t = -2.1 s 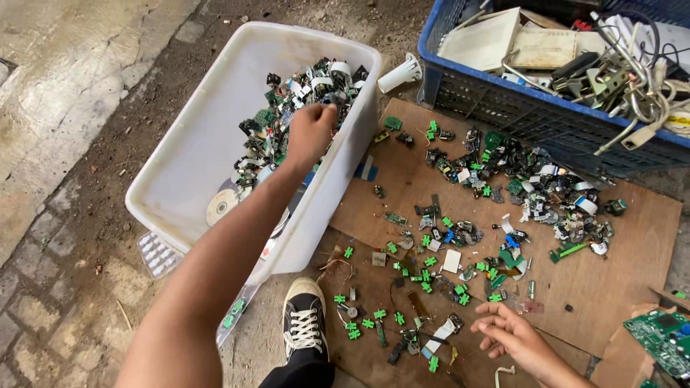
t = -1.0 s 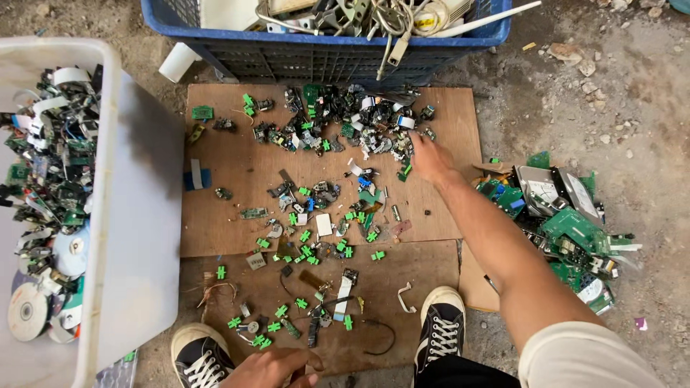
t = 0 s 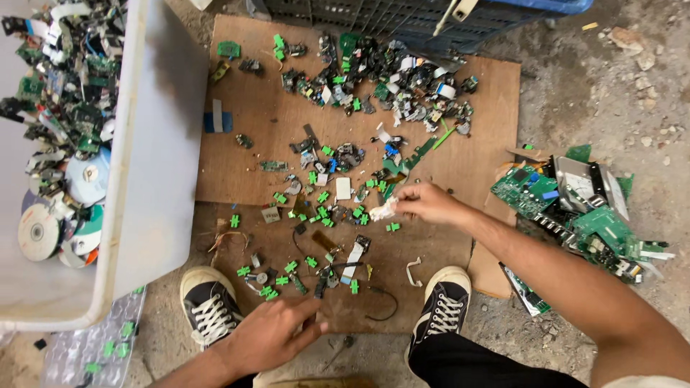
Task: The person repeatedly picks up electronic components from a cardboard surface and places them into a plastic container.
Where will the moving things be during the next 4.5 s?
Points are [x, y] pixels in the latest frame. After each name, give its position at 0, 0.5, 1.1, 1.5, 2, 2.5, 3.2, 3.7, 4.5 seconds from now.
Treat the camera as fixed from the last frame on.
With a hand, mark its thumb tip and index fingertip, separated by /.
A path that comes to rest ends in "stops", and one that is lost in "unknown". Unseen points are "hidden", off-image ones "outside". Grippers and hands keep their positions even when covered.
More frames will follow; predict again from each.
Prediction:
silver metal optical pickup: [384, 210] [346, 303] [333, 309] [323, 281] [117, 75] hidden hidden hidden hidden
small dark green circuit component: hidden hidden hidden hidden hidden hidden hidden [435, 117] [383, 206]
left hand: [326, 326]/[317, 322] [336, 325]/[338, 306] [321, 318]/[320, 302] [317, 295]/[302, 303] [100, 96]/[133, 111] [63, 53]/[101, 67] [315, 311]/[315, 314] stops
right hand: [394, 208]/[397, 214] [359, 305]/[359, 306] [349, 316]/[348, 305] [358, 287]/[350, 274] [368, 258]/[360, 256] [368, 261]/[359, 256] [411, 182]/[410, 183] [443, 145]/[428, 111] [390, 218]/[386, 204]

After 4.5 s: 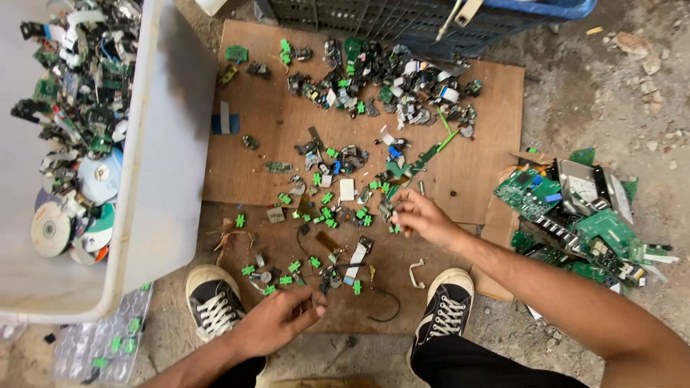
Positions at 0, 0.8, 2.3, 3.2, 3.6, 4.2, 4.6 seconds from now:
small dark green circuit component: [388, 207] [341, 311] hidden hidden hidden hidden hidden
blue and black optical pickup with ribbon: [396, 148] [396, 148] [396, 148] [390, 150] [386, 164] [338, 281] [315, 275]
left hand: [323, 310]/[323, 311] [333, 322]/[326, 321] [192, 168]/[202, 151] [316, 318]/[319, 314] [315, 316]/[317, 313] [328, 300]/[333, 278] [307, 281]/[306, 299]
right hand: [395, 219]/[391, 205] [350, 300]/[337, 305] [368, 263]/[357, 264] [411, 164]/[388, 139] [385, 170]/[385, 159] [348, 276]/[354, 286] [350, 257]/[339, 244]

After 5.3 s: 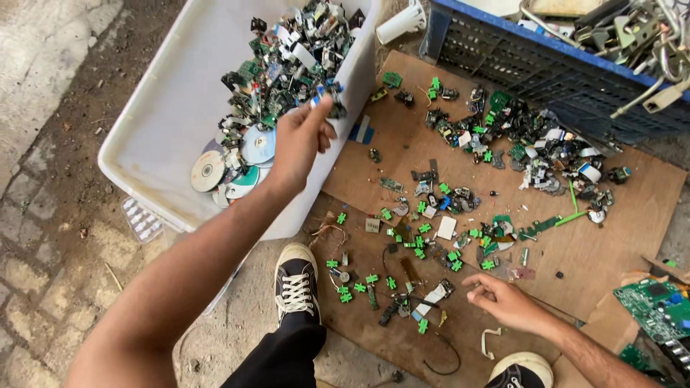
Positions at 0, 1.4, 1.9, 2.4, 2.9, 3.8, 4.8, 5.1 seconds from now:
small black electronic component: hidden hidden [478, 244] [438, 304] [418, 279] [320, 51] hidden hidden
blue and black optical pickup with ribbon: [447, 202] [447, 202] [447, 202] [447, 202] [447, 202] [443, 216] [435, 285] [431, 289]
left hand: [328, 99]/[331, 132] [402, 306]/[397, 314] [409, 306]/[404, 313] [429, 311]/[426, 305] [415, 282]/[414, 285] [320, 49]/[324, 62] [430, 300]/[428, 278] [433, 298]/[417, 293]
right hand: [470, 296]/[463, 287] [495, 237]/[490, 217] [482, 254]/[481, 238] [439, 315]/[433, 295] [448, 268]/[449, 245] [439, 223]/[445, 208] [451, 277]/[439, 294] [444, 279]/[433, 304]

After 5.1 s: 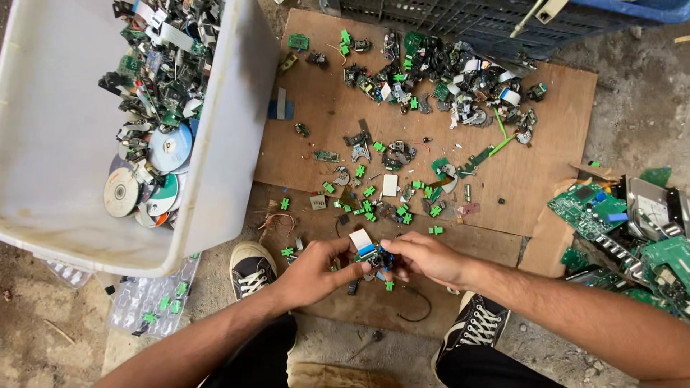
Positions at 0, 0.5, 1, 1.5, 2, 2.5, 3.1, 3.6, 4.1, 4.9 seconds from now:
blue and black optical pickup with ribbon: [373, 254] [322, 206] [174, 82] [181, 51] hidden hidden hidden hidden hidden hidden
circuit component with white and blue ribbon: hidden hidden hidden hidden hidden hidden hidden [404, 222] [400, 272] [332, 227]
left hand: [370, 266]/[357, 264] [320, 218]/[303, 226] [173, 92]/[188, 109] [178, 74]/[176, 66] [326, 258]/[331, 257] [334, 286]/[338, 286] [332, 284]/[337, 286] [350, 284]/[352, 287] [380, 291]/[386, 254] [341, 239]/[333, 244]
right hand: [382, 242]/[378, 269] [385, 247]/[372, 258] [387, 250]/[379, 257] [386, 255]/[378, 261] [389, 260]/[383, 265] [402, 142]/[397, 133] [393, 141]/[388, 142] [419, 231]/[415, 213] [417, 281]/[410, 259] [410, 263]/[397, 259]

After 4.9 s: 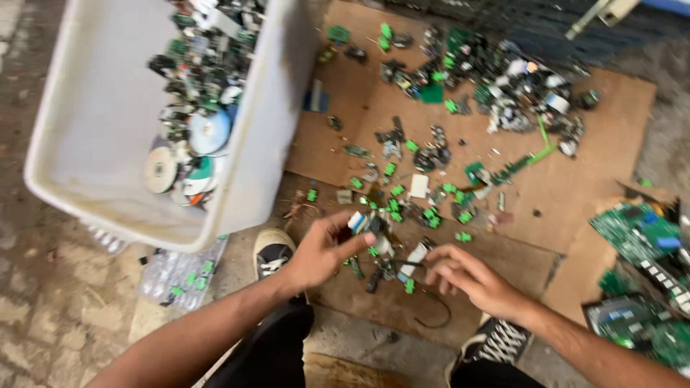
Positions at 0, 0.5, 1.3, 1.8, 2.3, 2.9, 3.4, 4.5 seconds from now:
circuit component with white and blue ribbon: [367, 225] [224, 37] hidden hidden hidden hidden hidden hidden
green and silver component with looped white ribbon: hidden hidden hidden hidden [511, 115] [474, 201] [476, 262] [389, 276]
left hand: [375, 238]/[366, 243] [237, 34]/[225, 72] [270, 124]/[275, 111] [389, 302]/[391, 297] [383, 294]/[382, 295] [384, 298]/[386, 297] [388, 291]/[390, 284] [384, 284]/[369, 298]
right hand: [441, 270]/[427, 264] [448, 257]/[431, 257] [447, 267]/[437, 262] [487, 207]/[484, 205] [510, 143]/[503, 104] [477, 218]/[469, 191] [488, 275]/[466, 240] [415, 296]/[401, 259]

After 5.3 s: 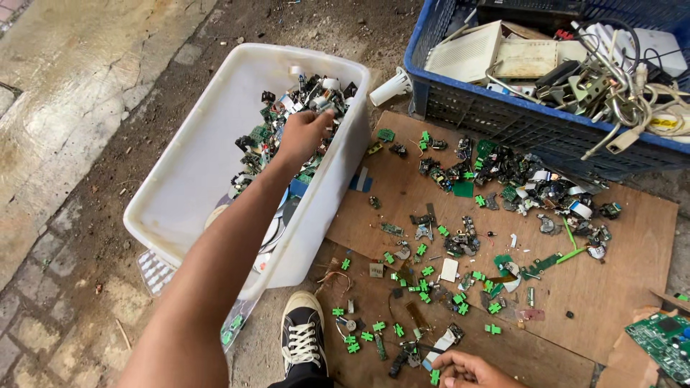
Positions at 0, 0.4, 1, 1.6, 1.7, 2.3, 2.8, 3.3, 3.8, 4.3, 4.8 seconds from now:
black optical pickup module: [457, 245] [457, 245] [457, 245] [453, 245] [453, 245] [439, 326] [422, 346] [352, 185] [345, 86] hidden hidden
left hand: [332, 109]/[332, 128] [331, 126]/[336, 134] [403, 360]/[402, 365] [405, 364]/[400, 367] [405, 368]/[401, 370] [408, 358]/[407, 349] [418, 356]/[405, 371] [353, 197]/[347, 212] [347, 88]/[342, 115] [385, 251]/[382, 249] [410, 372]/[406, 372]
right hand: [442, 378]/[432, 369] outside/[429, 382] [467, 325]/[462, 322] [474, 262]/[453, 245] [470, 268]/[453, 250] [448, 321]/[432, 323] [438, 336]/[419, 335] [446, 339]/[433, 333] [451, 338]/[439, 335] [462, 342]/[453, 334] [518, 287]/[511, 288]

